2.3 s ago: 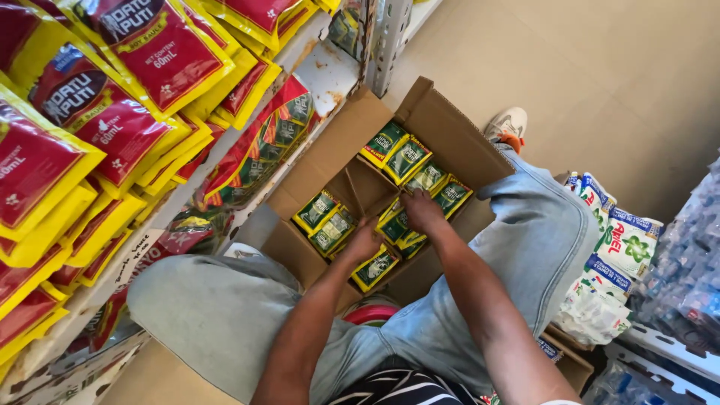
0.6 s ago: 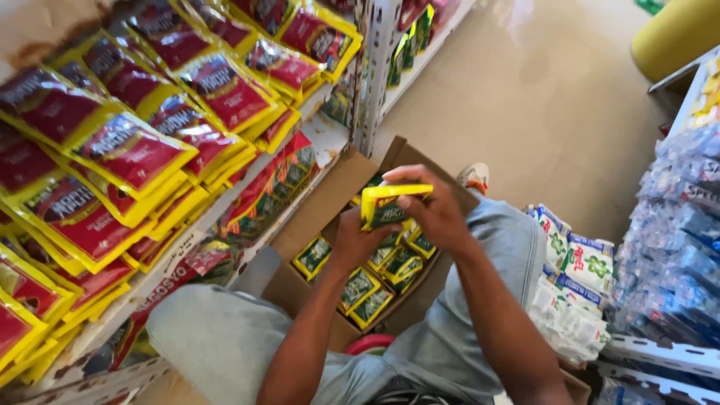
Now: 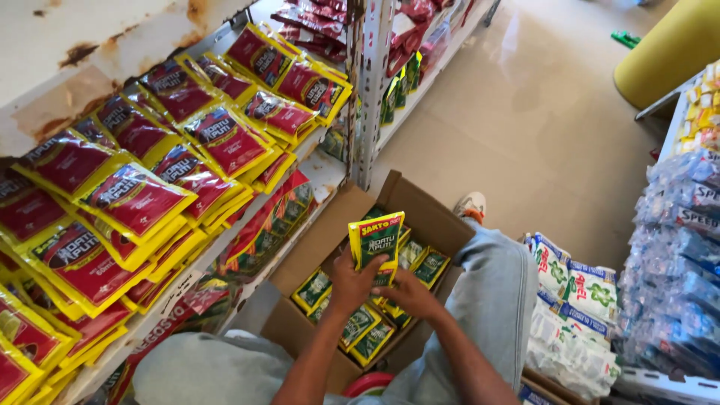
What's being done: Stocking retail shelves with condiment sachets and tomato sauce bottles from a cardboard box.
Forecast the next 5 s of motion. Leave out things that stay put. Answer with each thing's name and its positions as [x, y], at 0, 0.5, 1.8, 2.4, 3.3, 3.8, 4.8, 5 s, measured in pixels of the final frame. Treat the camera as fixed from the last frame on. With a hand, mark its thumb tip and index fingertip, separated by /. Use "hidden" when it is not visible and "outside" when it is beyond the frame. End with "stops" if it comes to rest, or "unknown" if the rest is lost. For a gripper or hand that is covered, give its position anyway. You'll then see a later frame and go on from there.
green and yellow sachet strip: [378, 247] [365, 240] outside outside outside outside stops
left hand: [383, 256]/[377, 243] [368, 231]/[362, 220] outside outside outside unknown
right hand: [373, 296]/[368, 280] [372, 303]/[367, 283] outside outside outside [386, 52]/[373, 19] [420, 229]/[420, 225] [421, 247]/[427, 239]

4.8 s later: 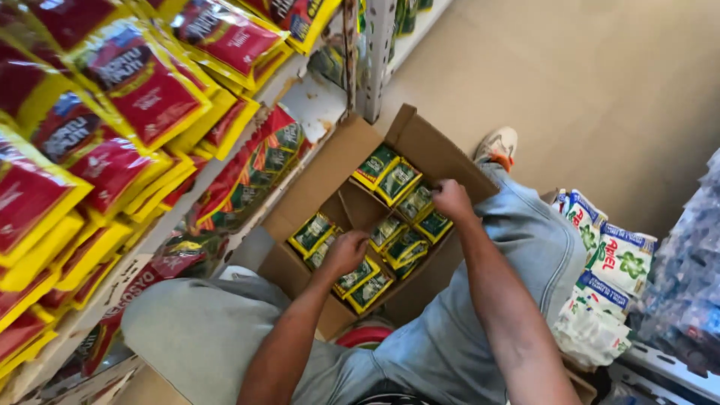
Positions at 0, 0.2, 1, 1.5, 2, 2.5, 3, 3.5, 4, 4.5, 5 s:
green and yellow sachet strip: [434, 223] [434, 223] [438, 210] [431, 210] [407, 221] [373, 224] [363, 252] [356, 217] [335, 215] [239, 194] hidden
left hand: [367, 243]/[368, 237] [382, 251]/[382, 240] [404, 265]/[404, 263] [399, 259]/[397, 254] [414, 242]/[383, 197] [352, 236]/[348, 199] [354, 263]/[366, 220] [366, 241]/[354, 212] [337, 229]/[335, 212] [132, 152]/[116, 76] unknown
right hand: [433, 192]/[434, 186] [432, 210]/[441, 199] [441, 214]/[449, 198] [431, 213]/[437, 204] [405, 204]/[419, 199] [390, 201]/[389, 191] [364, 264]/[346, 234] [354, 227]/[351, 193] [349, 255]/[342, 230] [317, 239]/[311, 217] [245, 91]/outside

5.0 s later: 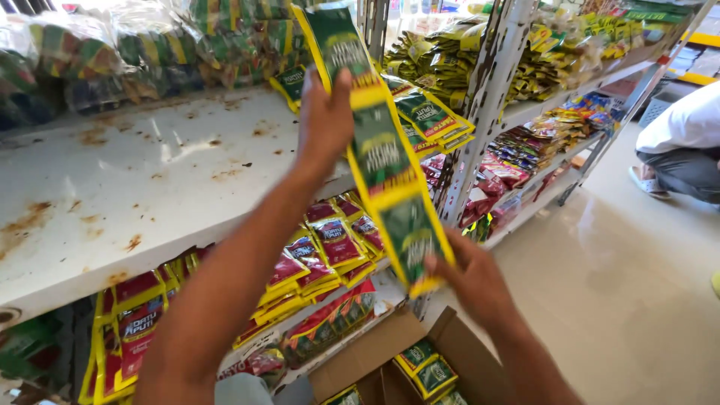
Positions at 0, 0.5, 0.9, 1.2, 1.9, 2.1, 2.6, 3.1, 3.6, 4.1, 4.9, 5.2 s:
green and yellow sachet strip: [377, 152] [368, 67] [365, 77] [370, 83] [372, 87] [373, 92] [350, 76] stops
green and yellow sachet strip: [434, 377] [434, 377] [434, 377] [434, 377] [434, 377] [434, 377] [434, 377] [434, 377] [434, 377] [435, 374] [426, 378] [420, 371]
left hand: [348, 70]/[340, 68] [340, 30]/[348, 35] [335, 73]/[329, 76] [337, 74]/[329, 73] [342, 81]/[329, 82] [347, 88]/[336, 89] [428, 153]/[423, 148] [413, 346]/[412, 341] outside/[401, 393] outside [409, 398]/[408, 390] [407, 399]/[392, 367]
right hand: [425, 258]/[422, 232] [422, 118]/[418, 111] [415, 104]/[413, 106] [418, 112]/[424, 103] [420, 127]/[417, 120] [440, 136]/[442, 123] [474, 208]/[473, 201] [462, 320]/[461, 315] [443, 390]/[450, 380] [443, 382]/[456, 366] [424, 383]/[428, 378] [423, 378]/[425, 370]

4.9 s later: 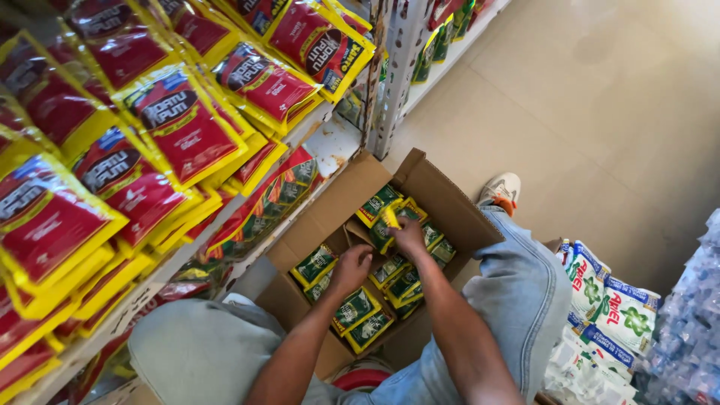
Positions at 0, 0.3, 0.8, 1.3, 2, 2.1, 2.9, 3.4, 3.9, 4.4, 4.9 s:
green and yellow sachet strip: [388, 224] [378, 231] [364, 250] [345, 256] [363, 251] [366, 253] [367, 232] [291, 284] hidden hidden outside
left hand: [370, 255]/[369, 246] [367, 259]/[348, 230] [392, 253]/[347, 211] [368, 250]/[339, 201] [375, 255]/[350, 207] [374, 258]/[354, 214] [375, 237]/[380, 227] [330, 239]/[320, 199] unknown
right hand: [387, 229]/[391, 222] [384, 234]/[385, 225] [373, 245]/[384, 227] [394, 242]/[388, 224] [376, 256]/[375, 218] [378, 251]/[376, 215] [383, 236]/[373, 230] [369, 201]/[357, 186] [199, 223]/[200, 121] [36, 61]/outside unknown

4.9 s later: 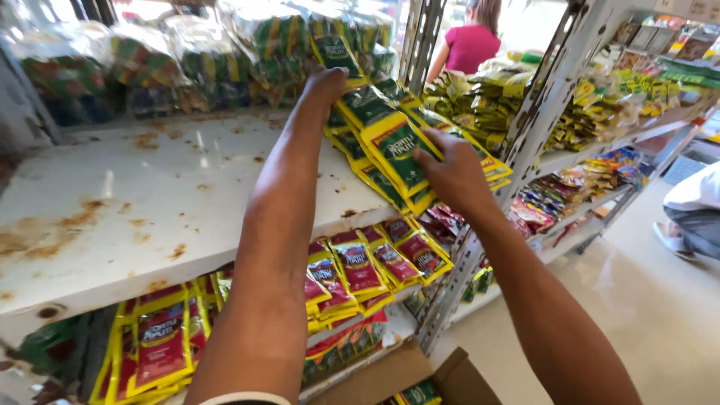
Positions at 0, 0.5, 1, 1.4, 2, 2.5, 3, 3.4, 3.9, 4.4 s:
green and yellow sachet strip: [369, 109] [375, 120] [383, 127] [386, 128] hidden hidden hidden hidden hidden hidden
left hand: [345, 82]/[343, 85] [344, 97]/[333, 90] [344, 102]/[336, 92] [347, 109]/[340, 99] [448, 273]/[447, 252] [375, 401]/[373, 399] outside outside outside outside/[399, 389]
right hand: [414, 150]/[424, 129] [397, 172]/[395, 158] [406, 193]/[405, 166] [442, 222]/[444, 191] [486, 281]/[484, 261] [449, 332]/[447, 321] outside outside outside outside

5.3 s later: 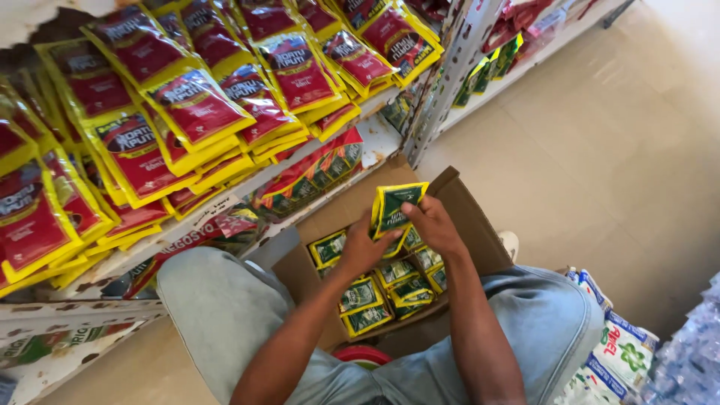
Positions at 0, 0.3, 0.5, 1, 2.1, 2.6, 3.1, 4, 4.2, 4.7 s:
green and yellow sachet strip: [397, 211] [389, 216] [380, 205] [332, 162] outside outside outside hidden hidden hidden
left hand: [400, 234]/[381, 206] [387, 227]/[378, 215] [379, 217]/[373, 202] [330, 149]/[326, 120] outside outside outside outside [386, 142]/[388, 115] [364, 233]/[362, 228]
right hand: [403, 207]/[393, 203] [392, 215]/[386, 205] [379, 228]/[372, 216] [340, 219]/[349, 179] outside outside outside [460, 27]/outside [458, 94]/[455, 64] [434, 206]/[436, 195]

